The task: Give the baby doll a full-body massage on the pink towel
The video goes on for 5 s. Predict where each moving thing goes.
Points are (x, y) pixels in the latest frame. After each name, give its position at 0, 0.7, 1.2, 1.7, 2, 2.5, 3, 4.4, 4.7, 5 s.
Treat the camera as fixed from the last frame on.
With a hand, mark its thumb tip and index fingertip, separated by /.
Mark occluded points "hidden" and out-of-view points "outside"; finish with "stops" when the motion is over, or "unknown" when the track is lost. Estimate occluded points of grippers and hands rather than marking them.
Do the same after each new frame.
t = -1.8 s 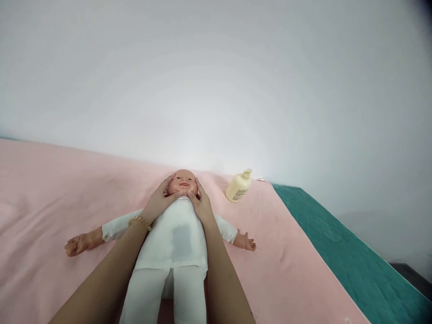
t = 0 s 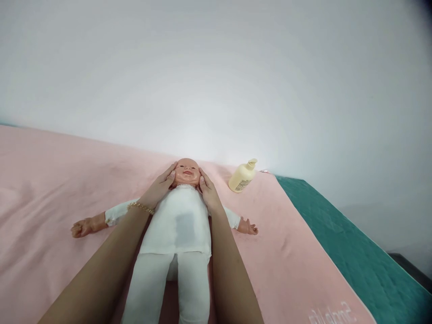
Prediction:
left hand: (176, 169)/(176, 163) (187, 178)/(178, 163) (181, 171)/(178, 162) (186, 174)/(178, 162) (188, 179)/(178, 163) (180, 171)/(177, 163) (180, 170)/(177, 163) (183, 173)/(177, 162) (186, 177)/(175, 162) (187, 178)/(177, 163)
right hand: (200, 174)/(198, 167) (189, 179)/(198, 166) (197, 175)/(198, 168) (190, 177)/(198, 167) (189, 178)/(198, 167) (196, 174)/(197, 167) (197, 174)/(197, 167) (192, 175)/(199, 166) (189, 177)/(199, 166) (188, 178)/(200, 168)

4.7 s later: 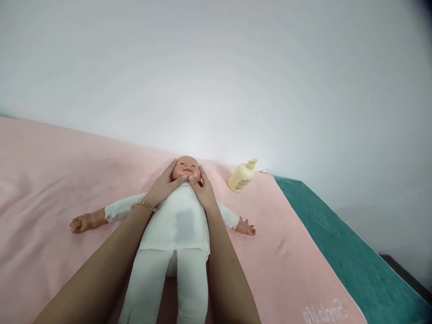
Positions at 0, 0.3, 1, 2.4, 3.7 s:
right hand: (190, 175)/(200, 164) (188, 176)/(201, 166) (198, 172)/(200, 166) stops

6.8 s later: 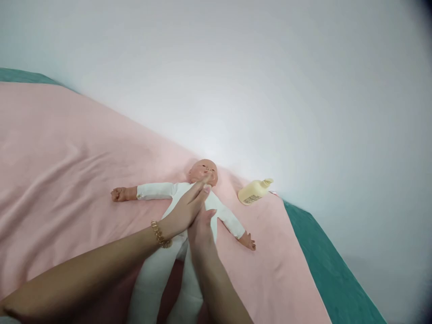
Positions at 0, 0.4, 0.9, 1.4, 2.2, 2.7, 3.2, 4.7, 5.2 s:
left hand: (210, 186)/(217, 176) (191, 158)/(197, 175) (191, 165)/(198, 182) (209, 229)/(216, 230) (181, 187)/(181, 180) (179, 187)/(175, 180) (203, 221)/(208, 209) (179, 192)/(181, 186) (183, 193)/(184, 182)
right hand: (189, 208)/(196, 184) (208, 212)/(194, 201) (187, 216)/(192, 192) (215, 209)/(213, 195) (169, 270)/(167, 219) (194, 217)/(193, 194) (213, 206)/(217, 192) (180, 249)/(174, 215) (207, 210)/(213, 194)

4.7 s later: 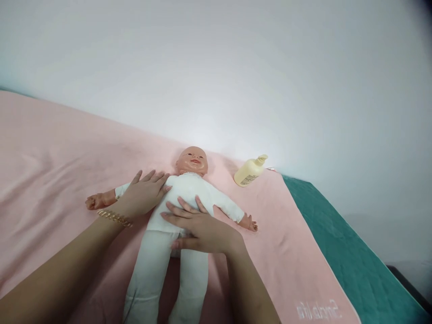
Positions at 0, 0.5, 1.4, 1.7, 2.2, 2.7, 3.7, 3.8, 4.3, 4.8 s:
left hand: (166, 187)/(169, 180) (170, 188)/(171, 175) (178, 187)/(178, 174) (169, 183)/(168, 173) (168, 182)/(166, 174) (167, 183)/(166, 175) (151, 189)/(148, 164) (130, 200)/(129, 169) (107, 196)/(95, 195) (104, 171)/(105, 158)
right hand: (165, 251)/(158, 214) (198, 201)/(204, 183) (210, 195)/(213, 183) (203, 201)/(209, 181) (170, 230)/(168, 199) (195, 202)/(206, 182) (219, 197)/(215, 188) (237, 205)/(232, 198) (235, 222)/(257, 220) (246, 227)/(253, 218)

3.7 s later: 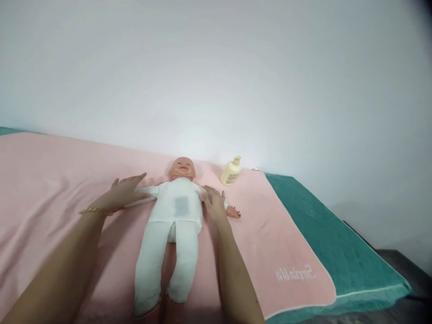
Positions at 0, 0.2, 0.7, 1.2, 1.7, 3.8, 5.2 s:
left hand: (150, 192)/(146, 174) (134, 203)/(132, 180) (115, 203)/(105, 203) (114, 180)/(113, 171) (161, 195)/(165, 190) (129, 177)/(128, 168) (127, 180)/(124, 171)
right hand: (204, 191)/(202, 187) (220, 197)/(217, 194) (222, 213)/(241, 209) (230, 214)/(237, 208) (219, 194)/(225, 184) (232, 191)/(241, 183) (229, 193)/(234, 187)

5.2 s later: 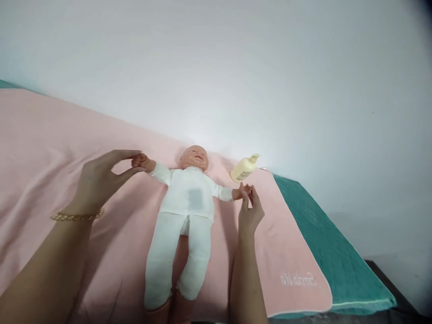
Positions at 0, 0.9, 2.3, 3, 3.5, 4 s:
right hand: (245, 193)/(250, 187) (249, 195)/(253, 192) (210, 208)/(207, 200) (242, 198)/(241, 202) (245, 195)/(252, 191) (216, 208)/(217, 198)

